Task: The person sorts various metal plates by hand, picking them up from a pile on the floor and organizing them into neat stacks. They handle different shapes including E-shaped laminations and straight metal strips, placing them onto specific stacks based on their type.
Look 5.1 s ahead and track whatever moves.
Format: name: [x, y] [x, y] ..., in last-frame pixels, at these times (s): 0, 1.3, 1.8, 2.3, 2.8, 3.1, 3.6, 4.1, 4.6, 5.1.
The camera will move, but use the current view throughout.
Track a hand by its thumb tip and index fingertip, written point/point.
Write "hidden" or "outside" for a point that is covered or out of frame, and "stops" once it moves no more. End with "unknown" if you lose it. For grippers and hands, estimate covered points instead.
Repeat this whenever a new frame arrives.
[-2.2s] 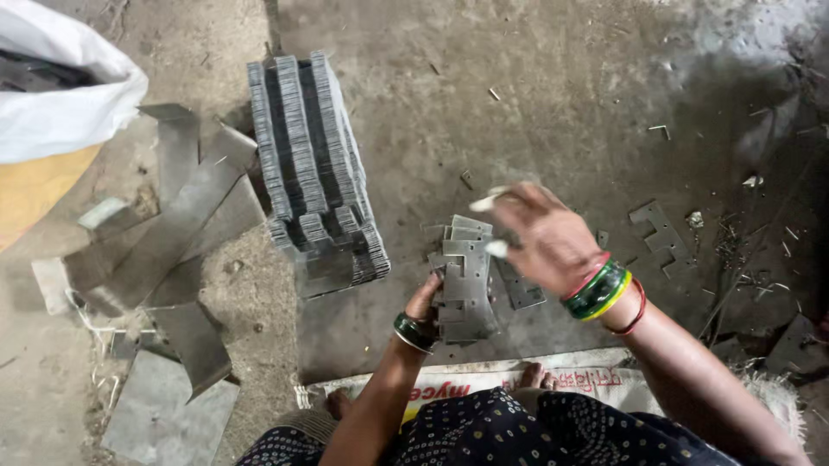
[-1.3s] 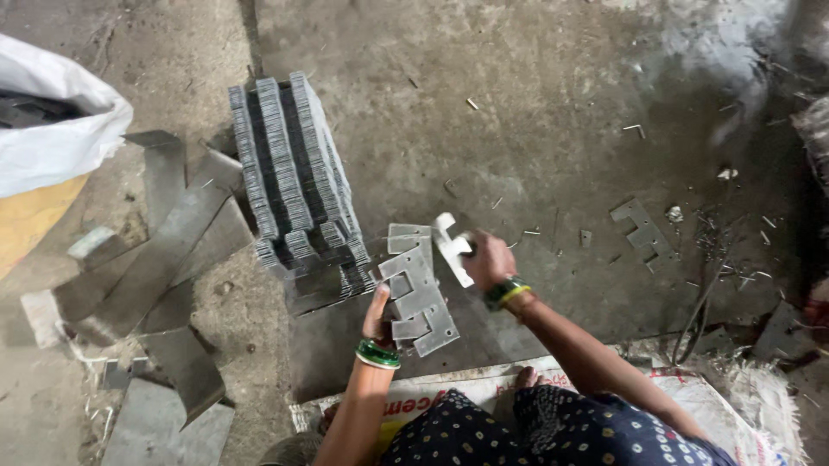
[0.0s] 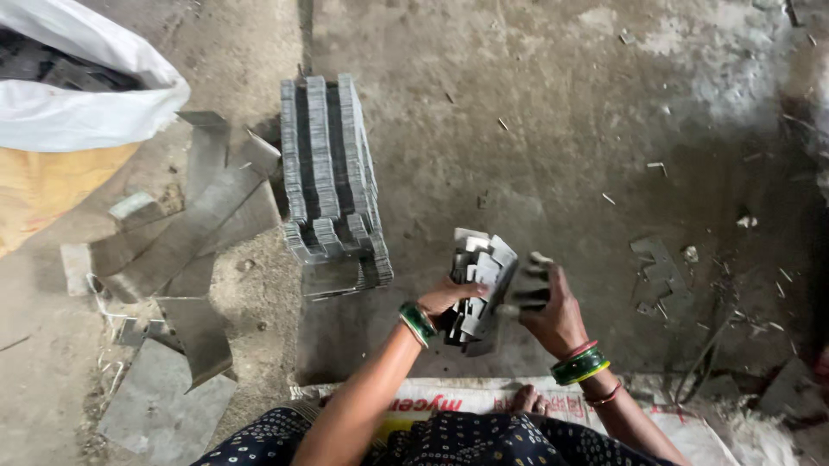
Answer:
bunch of E-shaped metal plates: [477, 290] [504, 284] [507, 290] [476, 285] [321, 255] stops
left hand: [485, 282]/[494, 282] [465, 253]/[478, 247] [490, 319]/[478, 258] [434, 297]/[450, 246] [285, 287]/[241, 218] [295, 283]/[259, 228] [285, 276]/[260, 224] [272, 224]/[263, 208] [289, 237]/[270, 219] [271, 242]/[273, 231]
right hand: [517, 314]/[534, 261] [509, 309]/[543, 261] [515, 312]/[540, 265] [480, 309]/[500, 264] [357, 275]/[363, 217] [356, 272]/[368, 211] [340, 262]/[359, 202] [344, 275]/[348, 211] [346, 258]/[338, 220] [349, 287]/[349, 226]

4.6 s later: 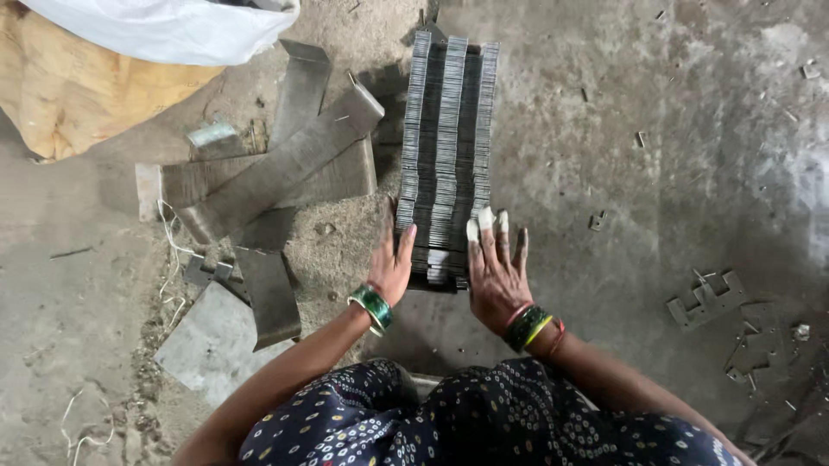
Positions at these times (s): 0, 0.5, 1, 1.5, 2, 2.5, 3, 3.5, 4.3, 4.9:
E-shaped metal plate with holes: [707, 302] [707, 302] [707, 302] [706, 295] [717, 294] [467, 269] [474, 279] [647, 338] [653, 355] [671, 395]
left hand: [410, 230]/[386, 200] [397, 236]/[388, 216] [403, 239]/[401, 234] [405, 245]/[390, 233] [411, 250]/[392, 231] [518, 302]/[506, 270] [490, 302]/[516, 279] [715, 380]/[726, 332] [736, 375]/[734, 347] [756, 415]/[752, 396]
right hand: [472, 271]/[475, 228] [473, 306]/[492, 242] [479, 286]/[488, 242] [712, 309]/[718, 299] [759, 309]/[801, 317] [709, 344]/[715, 325] outside outside outside outside

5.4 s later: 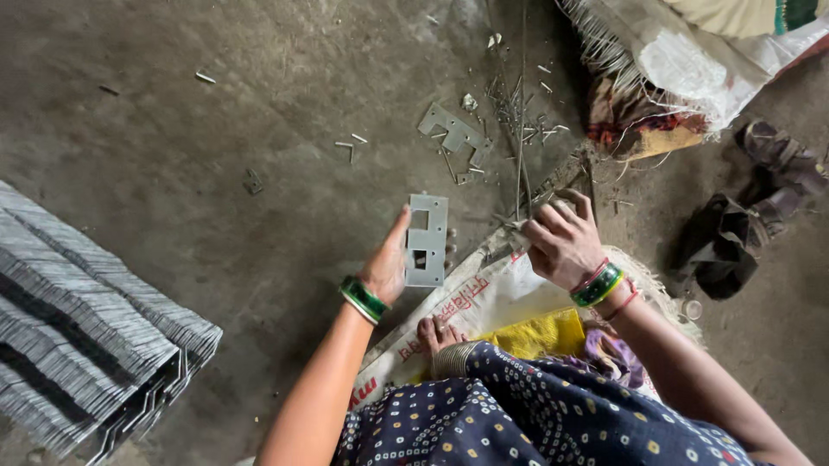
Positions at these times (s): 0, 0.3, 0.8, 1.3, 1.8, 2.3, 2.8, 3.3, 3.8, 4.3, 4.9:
E-shaped metal plate with holes: [565, 192] [626, 175] [486, 213] [391, 261] [408, 267] [408, 268] hidden hidden hidden hidden hidden
E-shaped metal plate with holes: [572, 244] [572, 244] [570, 244] [568, 245] [595, 244] [602, 202] [397, 253] [376, 267] [368, 271] [365, 275] [383, 272]
E-shaped metal plate with holes: hidden hidden hidden hidden hidden hidden hidden [502, 262] [504, 257] [537, 199] [444, 208]
left hand: [406, 210]/[439, 214] [424, 226]/[446, 224] [402, 212]/[434, 214] [387, 239]/[405, 237] [406, 246]/[424, 241] [405, 250]/[420, 240] [358, 221]/[410, 222] [340, 234]/[385, 232] [333, 239]/[373, 234] [328, 243]/[373, 240] [348, 243]/[393, 244]
right hand: [534, 241]/[528, 229] [643, 162]/[674, 144] [557, 229]/[545, 227] [563, 245]/[568, 229] [612, 245]/[593, 225] [623, 190]/[614, 163] [507, 234]/[507, 221] [514, 263]/[516, 228] [514, 266]/[526, 250] [532, 197]/[547, 193] [465, 190]/[460, 163]

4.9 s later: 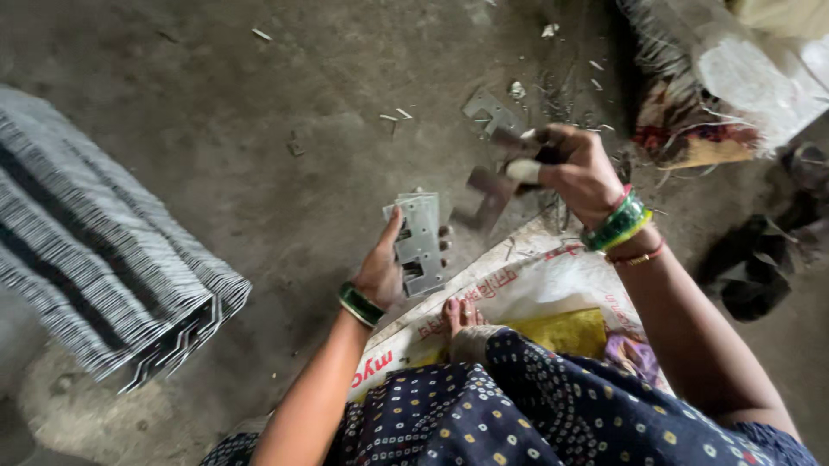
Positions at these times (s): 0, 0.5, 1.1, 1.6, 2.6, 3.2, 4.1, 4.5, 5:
E-shaped metal plate with holes: [494, 185] [399, 239] [386, 241] [481, 222] [533, 328] [533, 326] [534, 321] [529, 317] [526, 310]
long bent metal wire: [568, 144] [568, 144] [575, 130] [649, 96] stops
left hand: [392, 209]/[434, 217] [374, 218]/[401, 212] [402, 238]/[396, 221] [481, 250]/[471, 241] [527, 357]/[531, 333] [529, 354]/[539, 332] [533, 351]/[542, 330] [524, 345]/[534, 323] [520, 334]/[524, 314]
right hand: [518, 169]/[516, 142] [509, 231]/[498, 226] [558, 188]/[587, 158] [589, 226]/[586, 221] [622, 269]/[593, 238] [619, 240]/[583, 213] [603, 191]/[570, 155] [599, 161]/[610, 127] [504, 120]/[515, 100]

